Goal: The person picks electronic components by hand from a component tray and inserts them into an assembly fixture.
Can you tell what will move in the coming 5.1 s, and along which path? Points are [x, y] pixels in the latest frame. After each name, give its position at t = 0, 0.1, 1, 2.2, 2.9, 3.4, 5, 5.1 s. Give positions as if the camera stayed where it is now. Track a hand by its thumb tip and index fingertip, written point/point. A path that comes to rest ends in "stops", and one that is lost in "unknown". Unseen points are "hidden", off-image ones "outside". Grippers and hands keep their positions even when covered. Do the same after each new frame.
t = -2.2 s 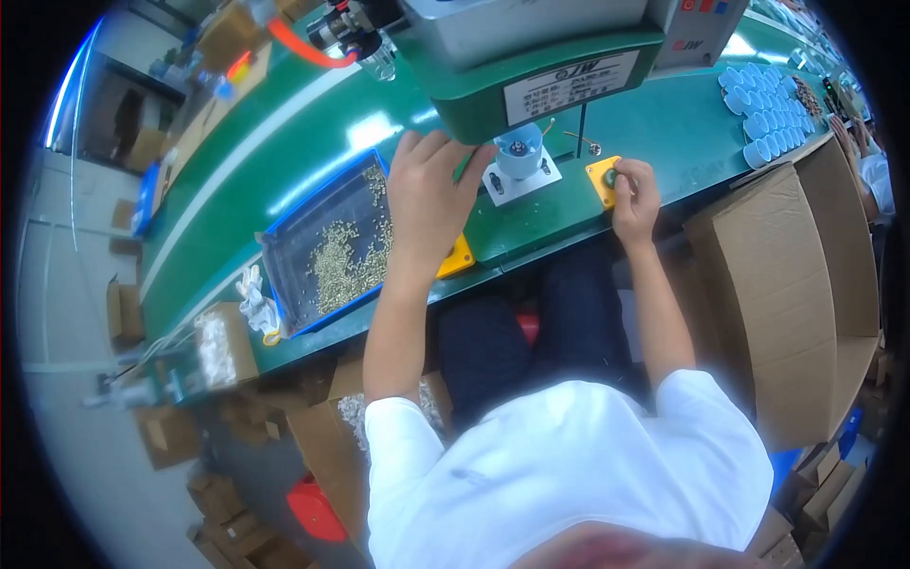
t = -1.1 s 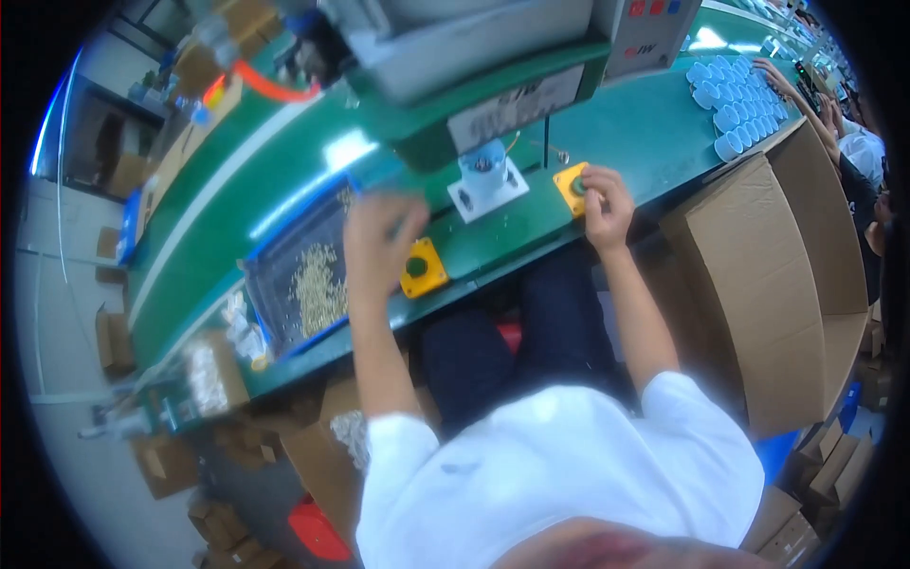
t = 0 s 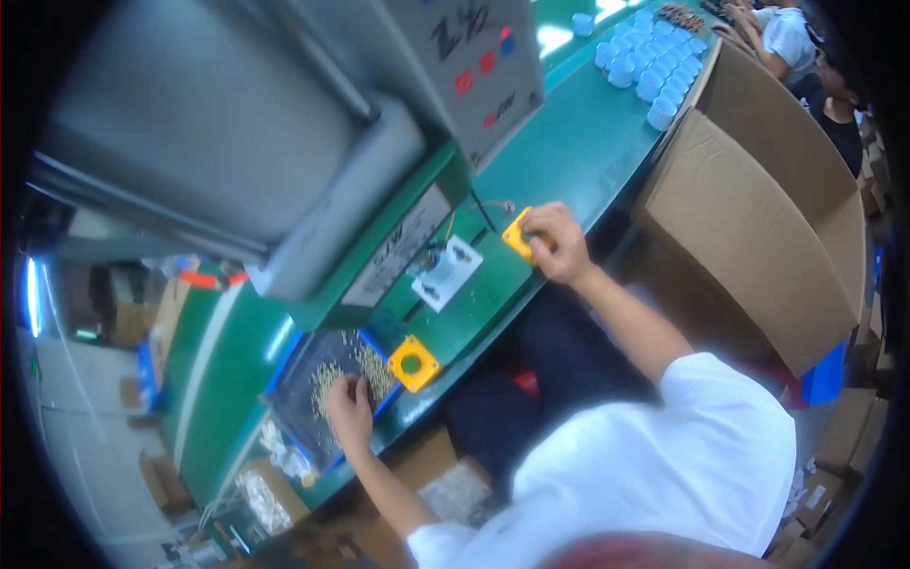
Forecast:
light blue plastic cup housing: hidden hidden hidden [628, 81] [622, 76] [542, 152] stops
light blue plastic cup housing: hidden hidden hidden [611, 59] [604, 60] [539, 115] stops
light blue plastic cup housing: hidden hidden hidden hidden hidden hidden [605, 109] [589, 119]
light blue plastic cup housing: hidden hidden hidden hidden hidden hidden [586, 92] [567, 104]
left hand: [362, 383]/[357, 381] [361, 384]/[358, 383] [353, 383]/[348, 378] [359, 391]/[352, 387] [353, 395]/[346, 391] [350, 393]/[345, 389] stops
right hand: [535, 241]/[531, 228] [534, 242]/[530, 231] [434, 278]/[416, 217] [631, 71]/[620, 61] [620, 65]/[614, 59] [572, 68]/[560, 61] [606, 97]/[595, 92] [590, 106]/[579, 102]

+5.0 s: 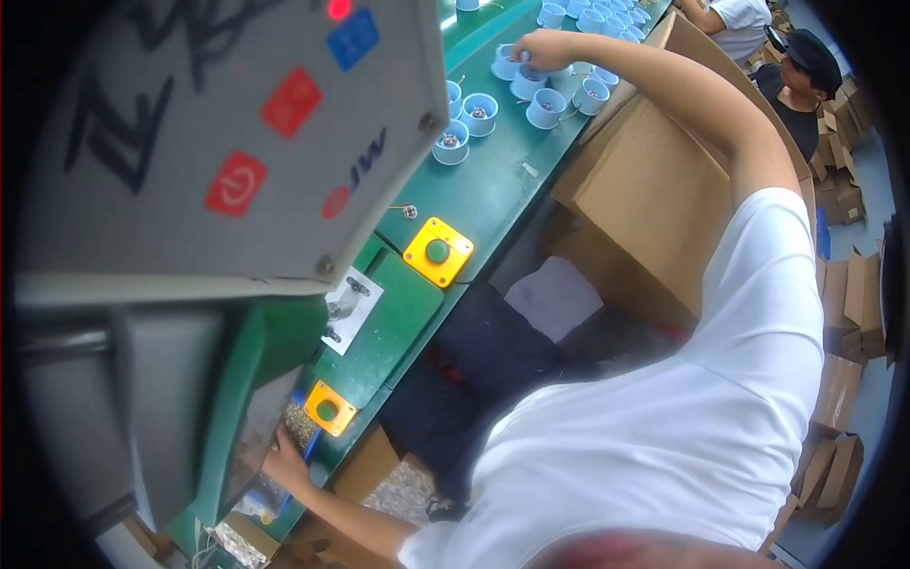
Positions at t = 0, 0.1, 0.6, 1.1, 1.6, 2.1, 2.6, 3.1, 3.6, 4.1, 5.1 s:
light blue plastic cup housing: [591, 95] [591, 95] [591, 95] [591, 95] [591, 95] [591, 95] [593, 97] [540, 151] stops
light blue plastic cup housing: [529, 81] [510, 95] [486, 94] stops
light blue plastic cup housing: [506, 61] [483, 76] [477, 75] [471, 75] stops
light blue plastic cup housing: hidden hidden [509, 102] [521, 101] [516, 124] [525, 112] stops
light blue plastic cup housing: [545, 108] [545, 108] [545, 108] [551, 123] [506, 156] [489, 185] stops
light blue plastic cup housing: hidden hidden hidden hidden hidden hidden hidden hidden [621, 61] [613, 54] [559, 124]
light blue plastic cup housing: hidden hidden hidden hidden hidden hidden hidden hidden hidden [588, 23] [524, 70]
right hand: [530, 66]/[517, 60] [510, 77]/[497, 72] [529, 93]/[521, 79] [557, 110]/[544, 96] [520, 131]/[519, 117] [606, 71]/[609, 56] [598, 91]/[603, 74] [594, 23]/[583, 8] [625, 51]/[603, 25] [611, 46]/[593, 32] [568, 16]/outside

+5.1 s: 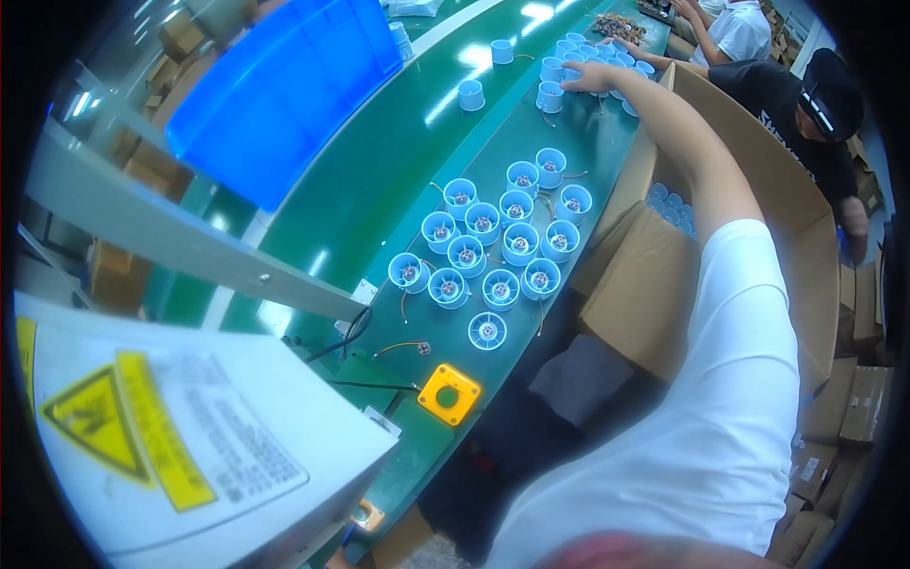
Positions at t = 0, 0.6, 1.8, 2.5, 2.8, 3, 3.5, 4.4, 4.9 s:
light blue plastic cup housing: [540, 277] [540, 277] [540, 277] [540, 277] [540, 277] [540, 277] [540, 277] [521, 284] [362, 454]
light blue plastic cup housing: [549, 97] [563, 93] [493, 160] [493, 160] [493, 160] [493, 160] [493, 160] hidden hidden
light blue plastic cup housing: hidden hidden [560, 67] [565, 65] [572, 65] [571, 68] [551, 109] hidden hidden
left hand: [316, 513]/[311, 510] [315, 515]/[310, 512] [296, 523]/[290, 521] [303, 522]/[295, 522] [302, 516]/[296, 514] [299, 525]/[294, 525] [305, 513]/[299, 512] [307, 498]/[299, 494] [309, 501]/[304, 499]
right hand: [566, 86]/[562, 66] [565, 81]/[549, 72] [570, 59]/[563, 49] [569, 60]/[565, 48] [582, 60]/[573, 50] [578, 60]/[563, 51] [559, 100]/[541, 95] [541, 286]/[539, 268] [371, 454]/[353, 426]

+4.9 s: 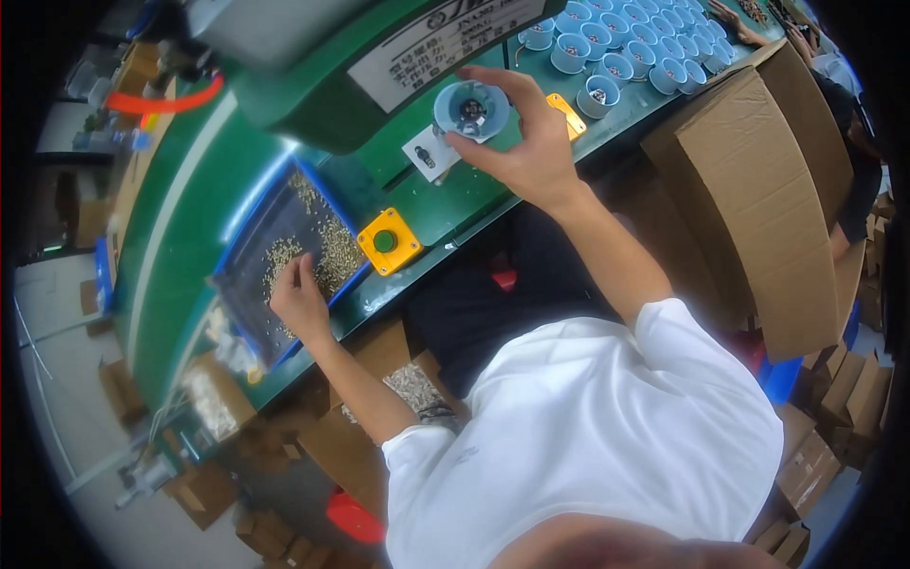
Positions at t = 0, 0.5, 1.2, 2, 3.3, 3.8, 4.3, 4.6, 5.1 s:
light blue plastic cup housing: [471, 111] [441, 118] stops
left hand: [304, 255]/[297, 255] [307, 255]/[301, 258] [400, 241]/[390, 239] [381, 195]/[374, 188] [435, 109]/[418, 102] [389, 240]/[379, 230] [397, 244]/[386, 245] [399, 242]/[388, 243] [404, 122]/[400, 112]
right hand: [457, 142]/[474, 79] [425, 145]/[441, 84] [562, 132]/[560, 121] [545, 144]/[553, 115] [553, 139]/[560, 110] [552, 143]/[561, 115] [554, 145]/[555, 118] [554, 143]/[556, 116] [566, 136]/[566, 110]

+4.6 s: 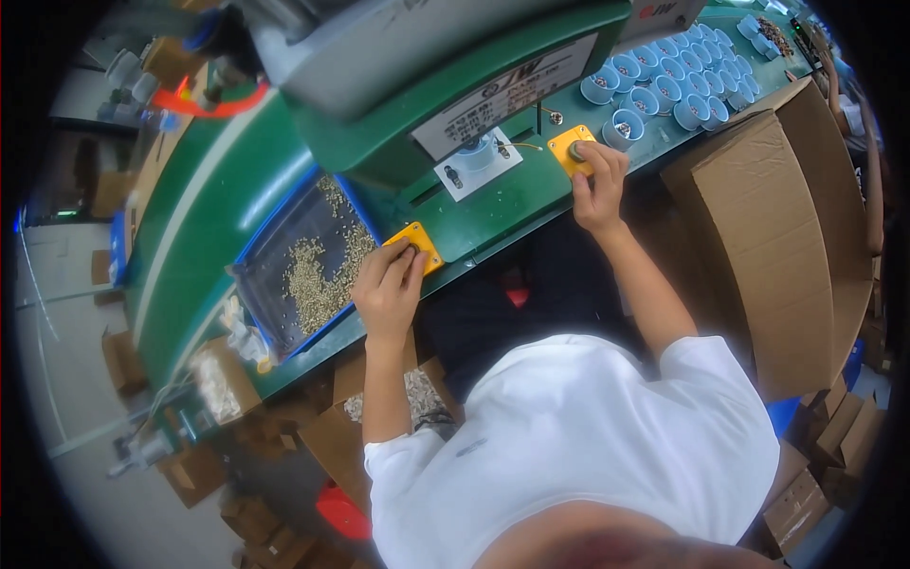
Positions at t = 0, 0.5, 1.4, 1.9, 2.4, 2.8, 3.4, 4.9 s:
left hand: [420, 253]/[410, 254] [434, 139]/[431, 128] [428, 135]/[431, 135] [411, 154]/[404, 147] [453, 122]/[435, 114] [474, 141]/[460, 97] [461, 133]/[462, 93] [345, 289]/[339, 284]

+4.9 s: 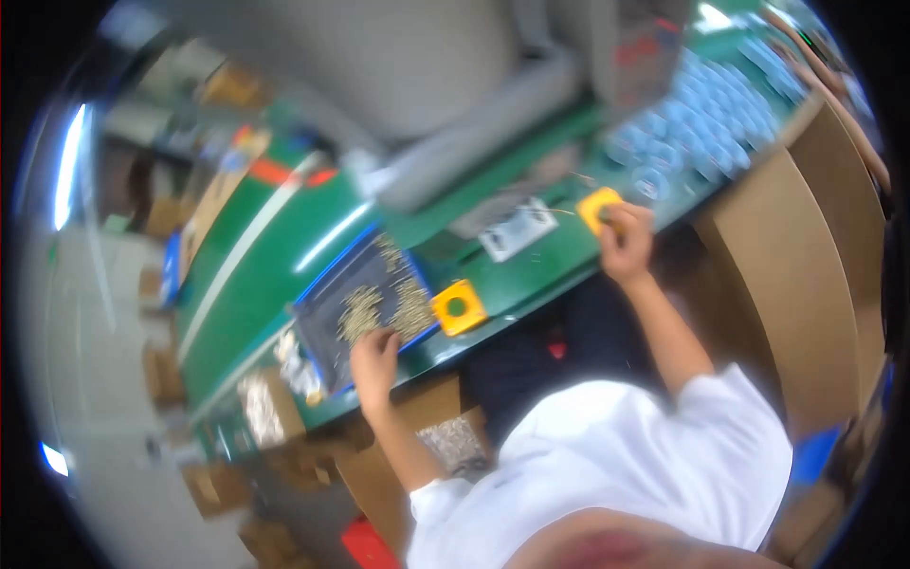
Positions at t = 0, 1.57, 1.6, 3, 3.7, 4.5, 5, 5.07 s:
left hand: [398, 333]/[393, 328] [460, 303]/[459, 301] [460, 303]/[460, 300] [464, 304]/[462, 302] [376, 305]/[374, 309] [389, 301]/[384, 305] stops
right hand: [611, 224]/[613, 212] [612, 223]/[611, 210] [612, 224]/[610, 210] [613, 224]/[608, 214] [609, 227]/[617, 211] [496, 236]/[508, 174] [582, 91]/[600, 63] [567, 65]/[581, 43]

